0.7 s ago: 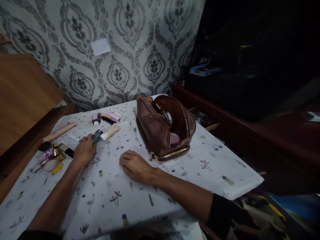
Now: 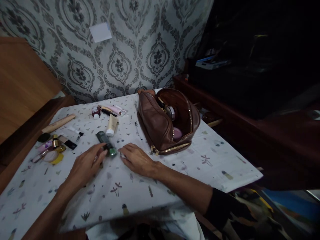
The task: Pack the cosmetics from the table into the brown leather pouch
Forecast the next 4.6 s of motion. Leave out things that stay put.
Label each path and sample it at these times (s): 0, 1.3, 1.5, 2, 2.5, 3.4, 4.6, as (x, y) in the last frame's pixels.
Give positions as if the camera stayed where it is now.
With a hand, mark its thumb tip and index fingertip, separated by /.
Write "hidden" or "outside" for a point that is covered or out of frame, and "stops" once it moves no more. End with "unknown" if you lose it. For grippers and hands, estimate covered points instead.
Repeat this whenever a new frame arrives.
dark green bottle: (106, 143) (120, 141) (124, 137) (131, 125) (131, 126) (132, 129) (135, 144)
right hand: (121, 158)/(119, 155) (128, 141)/(129, 140) (132, 137)/(131, 136) (135, 134)/(135, 125) (133, 136)/(133, 127) (130, 138)/(132, 128) (127, 148)/(134, 144)

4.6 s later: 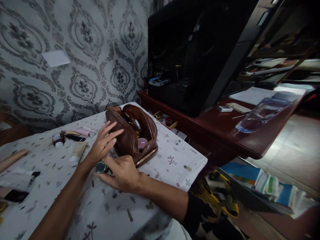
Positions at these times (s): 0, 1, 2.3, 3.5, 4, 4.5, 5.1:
dark green bottle: (103, 167) (105, 167) (116, 136) (130, 126) (136, 127) (140, 127) (142, 126)
left hand: (116, 139)/(122, 130) (124, 141)/(127, 143) (97, 128)/(113, 137) (119, 136)/(121, 130) (121, 137)/(127, 138) (134, 143)/(135, 142) (133, 142)/(132, 151)
right hand: (92, 175)/(102, 167) (95, 175)/(101, 165) (110, 142)/(116, 129) (123, 131)/(130, 121) (132, 130)/(136, 124) (135, 130)/(138, 128) (138, 126)/(138, 123)

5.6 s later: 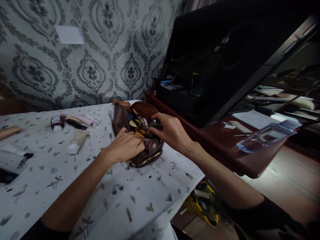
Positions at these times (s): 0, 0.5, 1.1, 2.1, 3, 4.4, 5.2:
left hand: (144, 141)/(140, 150) (143, 141)/(140, 149) (148, 141)/(143, 144) (154, 125)/(157, 116) (156, 123)/(155, 119) (152, 123)/(153, 116) (154, 136)/(154, 134)
right hand: (151, 128)/(150, 121) (152, 121)/(149, 115) (153, 122)/(150, 116) (160, 127)/(156, 111) (165, 124)/(159, 113) (164, 128)/(154, 118) (171, 144)/(160, 145)

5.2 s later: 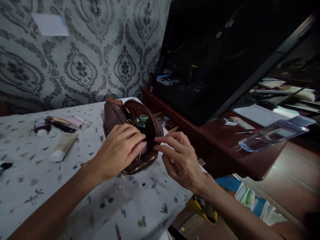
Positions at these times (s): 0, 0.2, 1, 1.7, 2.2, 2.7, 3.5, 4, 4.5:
cream tube with white cap: (63, 147) (63, 147) (63, 147) (65, 142) hidden hidden hidden (58, 139) (49, 144)
pink tube with silver cap: (75, 123) (75, 123) (75, 123) (75, 123) (76, 121) (77, 121) (82, 133) (80, 139) (74, 139)
left hand: (144, 142)/(146, 138) (143, 159)/(145, 156) (120, 162)/(129, 145) (66, 153)/(66, 142) (85, 129)/(84, 122) (83, 127)/(76, 124) (74, 146)/(74, 137) (66, 151)/(66, 147) (64, 152)/(64, 146)
right hand: (164, 150)/(152, 151) (168, 157)/(154, 157) (152, 165)/(138, 156) (81, 172)/(70, 172) (83, 168)/(73, 171) (84, 168)/(74, 171) (84, 168)/(74, 171) (82, 167)/(77, 170) (80, 168)/(76, 170)

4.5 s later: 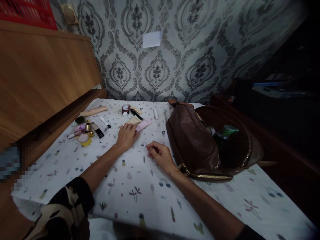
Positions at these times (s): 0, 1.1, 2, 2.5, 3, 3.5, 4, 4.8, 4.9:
cream tube with white cap: (132, 123) (134, 122) (136, 123) (134, 123) (132, 124) (130, 127) (128, 127) (124, 136) (124, 136)
left hand: (138, 132)/(137, 128) (137, 133)/(139, 127) (129, 125)/(129, 122) (130, 126)/(126, 121) (128, 127)/(125, 121) (128, 129)/(124, 125) (127, 130)/(122, 128) (125, 141)/(119, 137) (125, 142)/(119, 137)

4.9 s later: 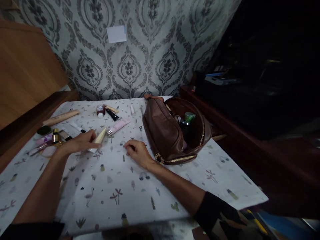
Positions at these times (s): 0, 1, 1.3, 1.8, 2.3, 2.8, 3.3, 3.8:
cream tube with white cap: (98, 139) (118, 147) (122, 142) (122, 139) (120, 147) (132, 139) (140, 131) (146, 128)
right hand: (128, 147)/(122, 149) (121, 146)/(122, 140) (125, 140)/(128, 133) (128, 148)/(127, 132) (121, 152)/(118, 138) (128, 141)/(132, 138) (139, 132)/(145, 117) (144, 130)/(149, 117)

